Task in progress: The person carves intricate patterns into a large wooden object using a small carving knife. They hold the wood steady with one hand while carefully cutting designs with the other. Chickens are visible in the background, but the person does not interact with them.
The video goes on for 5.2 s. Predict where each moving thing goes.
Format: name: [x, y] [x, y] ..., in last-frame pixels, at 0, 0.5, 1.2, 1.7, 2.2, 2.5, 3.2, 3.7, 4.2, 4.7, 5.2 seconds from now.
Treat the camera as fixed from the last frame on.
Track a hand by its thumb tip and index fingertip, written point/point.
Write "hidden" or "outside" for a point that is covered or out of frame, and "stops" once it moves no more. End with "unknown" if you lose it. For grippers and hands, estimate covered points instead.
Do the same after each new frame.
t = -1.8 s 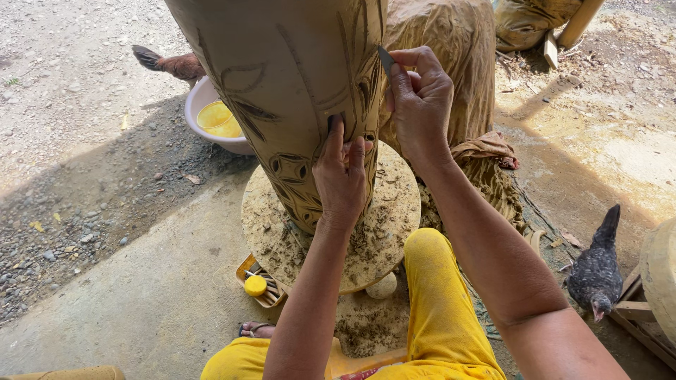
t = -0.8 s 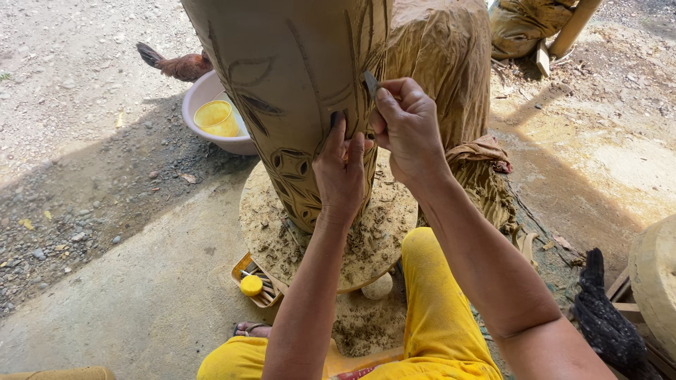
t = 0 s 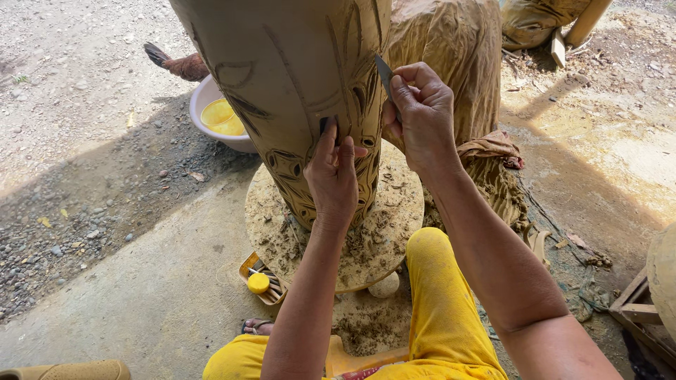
small carving knife: [386, 75] [383, 75] [375, 84] [383, 94] [399, 51] [394, 51] [377, 54] [367, 80] [397, 63] [358, 155] [388, 89]
tall carved brown vase: [304, 95] [304, 98] [310, 98] [309, 98] [311, 102] stops
left hand: [347, 139]/[333, 118] [342, 135]/[335, 118] [347, 131]/[339, 112] [345, 133]/[338, 114] [344, 137]/[338, 120] [341, 139]/[335, 122] [332, 142]/[327, 124] [324, 144]/[324, 127] [325, 143]/[325, 125] [351, 151]/[309, 126] [326, 135]/[311, 118]
right hand: [394, 76]/[388, 80] [390, 74]/[387, 86] [381, 84]/[382, 96] [390, 94]/[390, 102] [386, 64]/[390, 53] [380, 67]/[384, 52] [372, 72]/[360, 66] [375, 95]/[351, 83] [387, 76]/[377, 71] [369, 149]/[360, 149] [399, 94]/[400, 100]

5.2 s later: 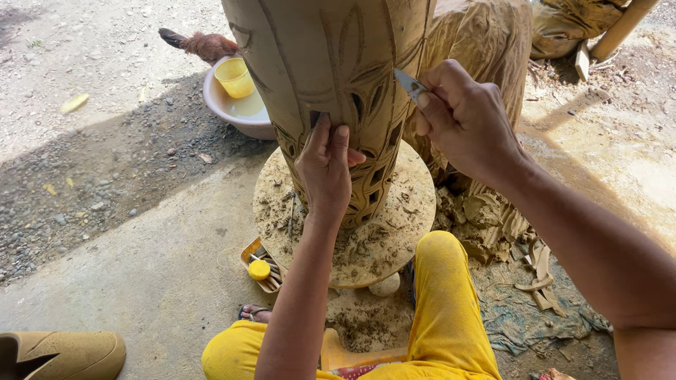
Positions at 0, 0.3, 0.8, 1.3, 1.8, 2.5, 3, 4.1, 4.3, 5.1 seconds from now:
small carving knife: [412, 87] [411, 82] [417, 73] [415, 75] [407, 76] [442, 87] [435, 75] [444, 78] [434, 80] [407, 75]
left hand: [343, 128]/[328, 109] [352, 123]/[346, 103] [359, 116]/[363, 111] [373, 112]/[378, 108] [378, 110]/[381, 112] [373, 119]/[378, 116] [371, 120]/[374, 114] [367, 114]/[370, 105] [361, 115]/[364, 108] [359, 116]/[365, 113]
right hand: [423, 93]/[423, 99] [419, 77]/[421, 99] [429, 68]/[431, 88] [415, 66]/[409, 82] [409, 67]/[410, 81] [457, 79]/[451, 106] [441, 67]/[443, 89] [456, 69]/[451, 97] [446, 71]/[442, 99] [418, 67]/[420, 81]

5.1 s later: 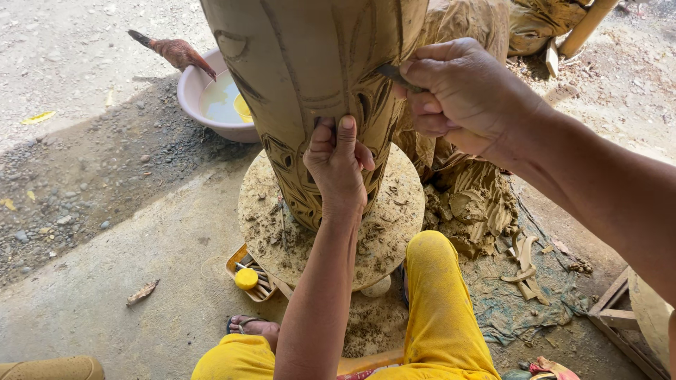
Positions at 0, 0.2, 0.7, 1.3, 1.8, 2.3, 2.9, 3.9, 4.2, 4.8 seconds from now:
small carving knife: [396, 75] [386, 79] [429, 86] [408, 76] [382, 85] [376, 87] [405, 83] [390, 73] [375, 75] [436, 89]
left hand: [347, 117]/[353, 114] [355, 115]/[360, 117] [349, 117]/[355, 128] [346, 117]/[353, 124] [355, 117]/[360, 118] [356, 114]/[362, 111] [347, 116]/[353, 118] [343, 121]/[347, 123] [340, 120]/[344, 119] [335, 156]/[317, 135]
right hand: [407, 66]/[410, 81] [390, 75]/[395, 102] [440, 83]/[446, 120] [425, 77]/[430, 103] [386, 74]/[377, 91] [377, 82]/[377, 98] [421, 79]/[421, 80] [397, 78]/[406, 64] [378, 84]/[390, 67] [450, 95]/[439, 98]

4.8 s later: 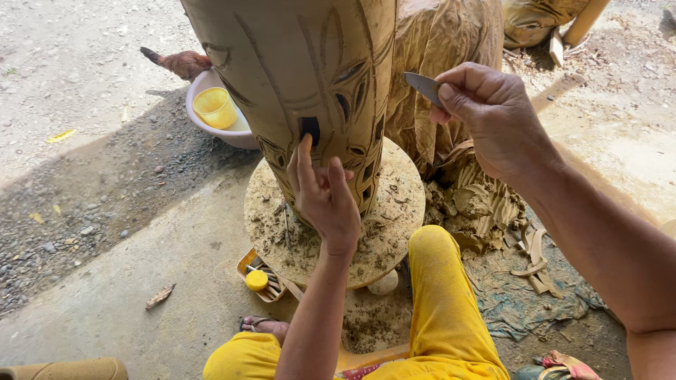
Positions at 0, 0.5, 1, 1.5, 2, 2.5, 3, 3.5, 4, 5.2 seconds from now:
small carving knife: [426, 88] [460, 132] [420, 225] [433, 237] [436, 228] [441, 207] [427, 189] [398, 169] [351, 125] [367, 108]
tall carved brown vase: [311, 95] [312, 110] [312, 110] [335, 110] [331, 110] [315, 111] [317, 114] [325, 113] [330, 108] [320, 109]
left hand: [333, 158]/[315, 139] [399, 210]/[386, 213] [343, 266]/[326, 264] [354, 271]/[306, 265] [339, 151]/[292, 129] [324, 142]/[252, 117] [323, 157]/[245, 118] [326, 153]/[249, 113] [342, 154]/[270, 113] [363, 151]/[297, 127]
right hand: [440, 92]/[429, 96] [474, 141]/[462, 143] [425, 223]/[426, 225] [443, 237]/[439, 237] [448, 230]/[441, 228] [449, 218]/[442, 217] [434, 201]/[424, 197] [404, 175]/[401, 179] [355, 141]/[362, 145] [371, 127]/[378, 136]

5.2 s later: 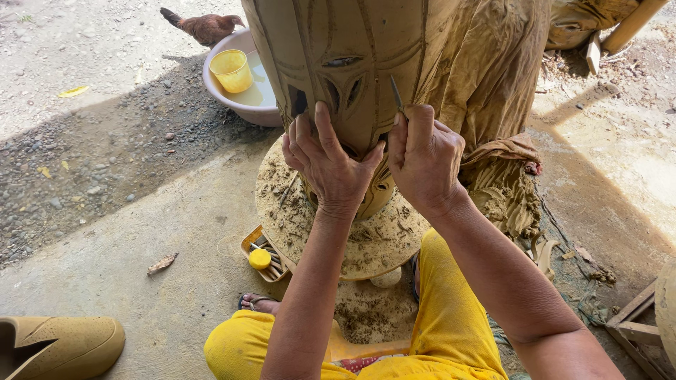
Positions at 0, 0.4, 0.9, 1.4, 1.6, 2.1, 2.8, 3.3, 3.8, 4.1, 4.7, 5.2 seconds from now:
small carving knife: [397, 95] [398, 93] [400, 108] [396, 122] [393, 128] [408, 93] [406, 89] [407, 95] [405, 118] [403, 120] [403, 133] [410, 121]
left hand: [384, 140]/[321, 108] [384, 140]/[321, 109] [389, 141]/[322, 109] [387, 143]/[321, 109] [387, 139]/[319, 108] [372, 145]/[308, 109] [372, 147]/[309, 112] [375, 143]/[310, 112] [377, 145]/[309, 113] [380, 146]/[307, 113] [382, 142]/[298, 107] [387, 143]/[304, 109]
right hand: [399, 116]/[406, 125] [400, 114]/[404, 123] [405, 132]/[405, 139] [398, 151]/[399, 152] [395, 157]/[396, 156] [414, 112]/[417, 114] [410, 108]/[413, 110] [413, 124]/[414, 133] [408, 140]/[407, 139] [404, 143]/[406, 137] [413, 137]/[404, 150] [419, 123]/[407, 133]

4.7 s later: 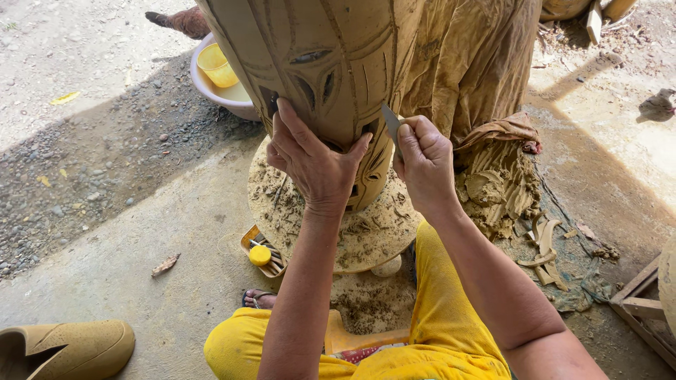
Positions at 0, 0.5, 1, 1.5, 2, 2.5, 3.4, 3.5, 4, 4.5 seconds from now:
small carving knife: [392, 122] [398, 110] [400, 104] [399, 107] [426, 77] [409, 60] [399, 67] [397, 68] [402, 72] [408, 65]
tall carved brown vase: [322, 87] [322, 85] [315, 83] [314, 86] [313, 81] [309, 78] [313, 76] stops
left hand: [372, 133]/[282, 103] [377, 134]/[289, 105] [377, 134]/[303, 108] [383, 132]/[317, 109] [377, 134]/[305, 108] [373, 135]/[302, 108] [378, 131]/[308, 107] [378, 130]/[310, 107] [378, 135]/[303, 105] [367, 138]/[298, 110]
right hand: [402, 126]/[394, 140] [408, 111]/[396, 122] [402, 102]/[395, 120] [401, 107]/[393, 123] [434, 77]/[423, 98] [418, 56]/[406, 78] [401, 61]/[393, 88] [399, 64]/[393, 89] [410, 84]/[405, 98] [412, 86]/[419, 74]

